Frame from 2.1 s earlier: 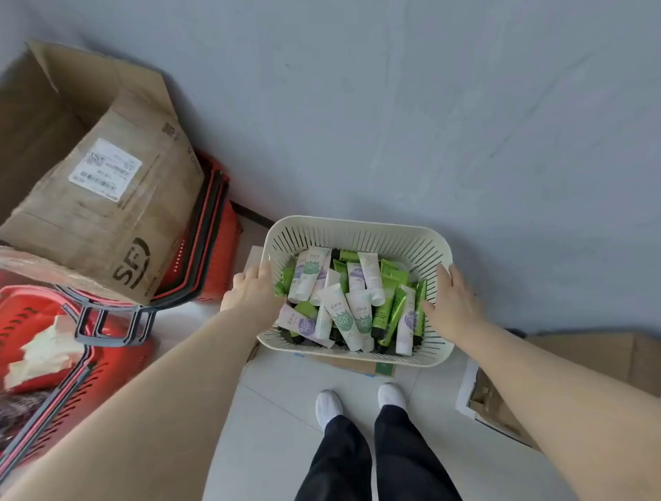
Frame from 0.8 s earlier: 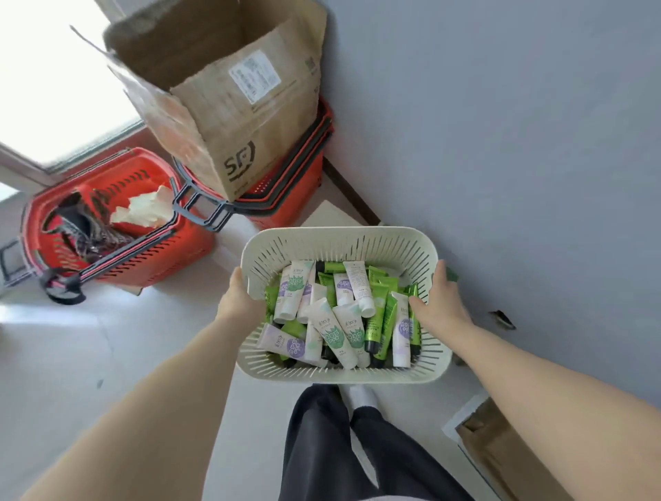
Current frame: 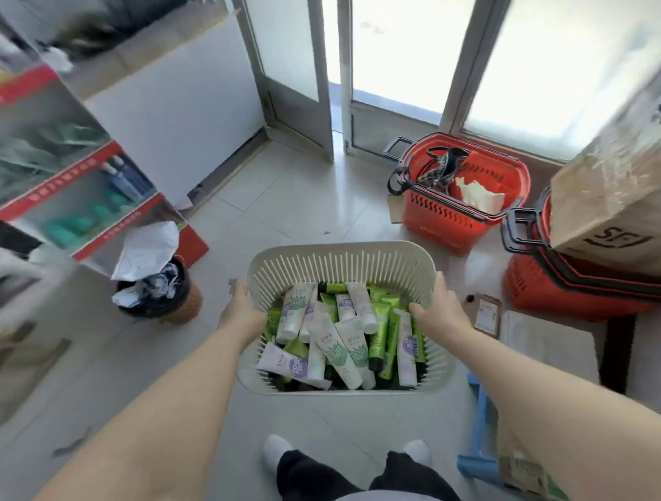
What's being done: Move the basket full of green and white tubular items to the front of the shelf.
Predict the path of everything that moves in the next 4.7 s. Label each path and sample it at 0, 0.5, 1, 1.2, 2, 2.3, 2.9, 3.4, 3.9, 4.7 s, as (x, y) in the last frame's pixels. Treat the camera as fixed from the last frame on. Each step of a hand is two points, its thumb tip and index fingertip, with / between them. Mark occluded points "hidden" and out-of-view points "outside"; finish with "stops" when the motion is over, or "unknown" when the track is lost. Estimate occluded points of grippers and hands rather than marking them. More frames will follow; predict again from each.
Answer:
cream slotted plastic basket: (345, 318) (120, 353) outside outside outside outside outside outside outside outside
left hand: (264, 314)/(250, 285) (17, 397)/outside outside outside outside outside outside outside outside outside
right hand: (412, 303)/(439, 269) (166, 304)/(178, 272) (3, 287)/(9, 263) outside outside outside outside outside outside outside

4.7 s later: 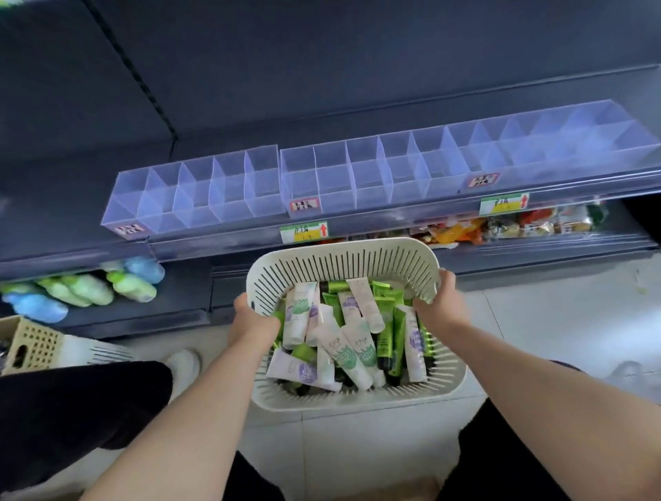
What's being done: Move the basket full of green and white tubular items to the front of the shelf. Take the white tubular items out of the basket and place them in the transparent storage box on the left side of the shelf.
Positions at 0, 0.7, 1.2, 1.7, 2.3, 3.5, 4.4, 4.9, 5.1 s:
white tube with green print: (299, 313) (299, 313) (299, 313) (299, 313) hidden (298, 322) (306, 303) (253, 271) (204, 224)
white tube with green print: (342, 354) (342, 354) (342, 354) (342, 354) (342, 354) (349, 317) (343, 308) (306, 286) (269, 230)
left hand: (271, 321)/(249, 294) (298, 340)/(294, 306) (290, 294)/(298, 290) (313, 296)/(322, 291) (317, 297)/(325, 289) (291, 297)/(301, 295) (314, 296)/(309, 290) (246, 250)/(243, 243) (184, 204)/(181, 197)
right hand: (418, 295)/(435, 269) (397, 323)/(388, 294) (360, 289)/(358, 264) (370, 299)/(366, 277) (375, 314)/(356, 292) (347, 294)/(347, 277) (340, 289)/(336, 277) (312, 256)/(302, 252) (287, 195)/(273, 191)

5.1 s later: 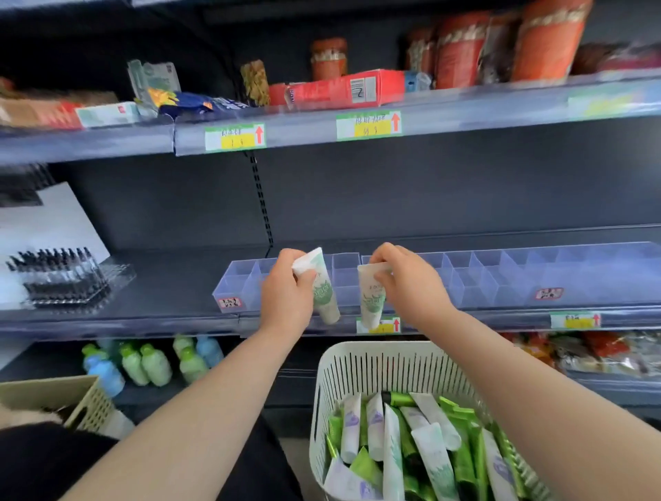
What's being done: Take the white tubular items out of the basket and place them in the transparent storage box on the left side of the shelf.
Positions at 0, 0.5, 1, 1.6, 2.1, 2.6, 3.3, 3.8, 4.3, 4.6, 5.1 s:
white tube with green print: (319, 285) (299, 227) (314, 239) (315, 249) stops
white tube with green print: (372, 294) (343, 233) (347, 252) (347, 251) (350, 245) stops
white tube with green print: (436, 462) (436, 462) (436, 462) (436, 462) (436, 462) (436, 462) (439, 469) (443, 415) (419, 389) (380, 343) (295, 246)
white tube with green print: (393, 452) (393, 452) (393, 452) (393, 452) (393, 452) (393, 452) (393, 452) (394, 454) (381, 397) (335, 325) (243, 254)
left hand: (306, 270)/(307, 262) (286, 224)/(290, 216) (305, 224)/(313, 222) (306, 226)/(314, 216) (329, 248)/(334, 236) (382, 354)/(384, 342) (382, 399)/(384, 387) (393, 414)/(390, 400) (367, 363)/(376, 361) (318, 299)/(329, 298) (219, 249)/(230, 240)
right hand: (387, 270)/(376, 266) (357, 217)/(351, 215) (354, 244)/(344, 223) (355, 237)/(346, 216) (371, 262)/(366, 242) (422, 387)/(413, 369) (426, 431)/(423, 423) (447, 386)/(437, 379) (421, 358)/(410, 351) (380, 312)/(370, 308) (308, 221)/(299, 220)

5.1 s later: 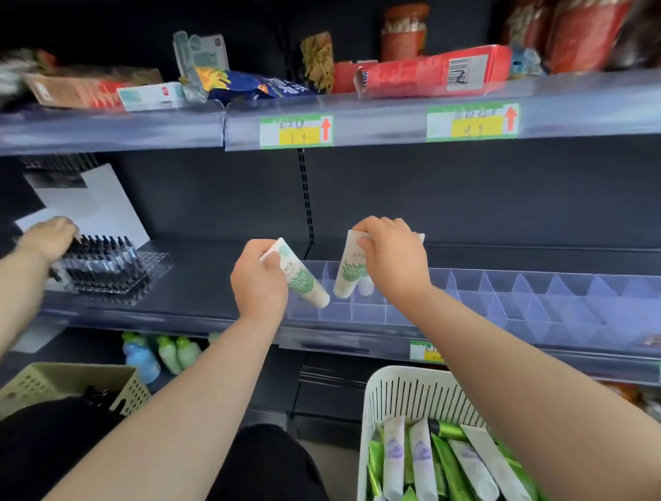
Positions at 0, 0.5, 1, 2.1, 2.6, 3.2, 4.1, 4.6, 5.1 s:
white tube with green print: (352, 263) (331, 252) (329, 257) stops
white tube with green print: (296, 274) (285, 243) (300, 248) (306, 262) stops
white tube with green print: (498, 463) (498, 463) (498, 463) (498, 463) (498, 463) (498, 463) (497, 452) (506, 454) (510, 453)
white tube with purple print: (421, 459) (421, 459) (421, 459) (421, 459) (421, 459) (421, 459) (420, 461) (424, 476) outside
left hand: (267, 259)/(279, 250) (259, 233)/(270, 224) (291, 223)/(301, 223) (326, 238)/(337, 224) (431, 352)/(441, 336) (445, 424)/(449, 415) (427, 443)/(418, 439) (437, 463)/(428, 453) (461, 482)/(437, 466)
right hand: (370, 235)/(359, 231) (343, 229)/(332, 226) (344, 234)/(332, 222) (366, 258)/(361, 240) (479, 383)/(470, 360) (498, 444)/(485, 426) (486, 415)/(490, 406) (495, 418)/(496, 407) (497, 420)/(496, 410)

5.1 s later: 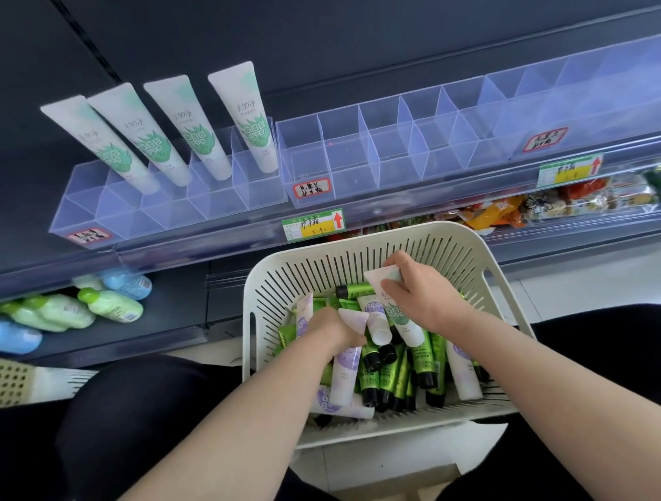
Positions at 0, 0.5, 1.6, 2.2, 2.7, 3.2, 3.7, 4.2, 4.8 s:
white tube with green print: (395, 305) (376, 280) (26, 157) (73, 163) (69, 161) (66, 157) stops
white tube with purple print: (348, 355) (325, 284) outside (7, 178) (67, 184) (77, 189) (47, 182) stops
left hand: (364, 336)/(344, 328) (328, 254)/(320, 259) outside outside outside outside (51, 178)/(60, 144) (281, 256)/(297, 237) (311, 310)/(319, 297)
right hand: (384, 276)/(385, 266) (377, 252)/(365, 239) outside (29, 116)/(30, 115) (70, 113)/(34, 105) (120, 158)/(82, 149) (164, 181)/(143, 170) (362, 254)/(351, 240) (373, 310)/(370, 306)

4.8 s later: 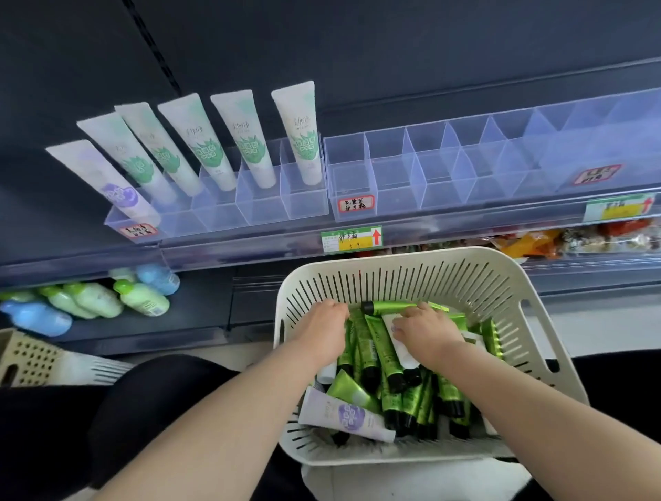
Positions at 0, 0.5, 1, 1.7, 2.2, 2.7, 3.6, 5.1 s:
white tube with purple print: (327, 370) (328, 337) (332, 348) (364, 323) (336, 275) (127, 150) (154, 183) (155, 184)
white tube with purple print: (401, 341) (404, 360) (412, 358) (414, 347) (397, 299) (264, 194) (186, 152) (208, 172)
left hand: (339, 324)/(347, 311) (326, 342)/(335, 303) (329, 334)/(335, 312) (363, 336)/(358, 322) (336, 258)/(333, 249) (90, 123)/(106, 96) (113, 145)/(120, 103) (336, 375)/(338, 362)
right hand: (400, 330)/(396, 325) (395, 354)/(395, 337) (399, 338)/(407, 332) (402, 315)/(407, 313) (398, 281)/(386, 274) (272, 161)/(248, 136) (182, 114)/(173, 103) (410, 337)/(399, 316)

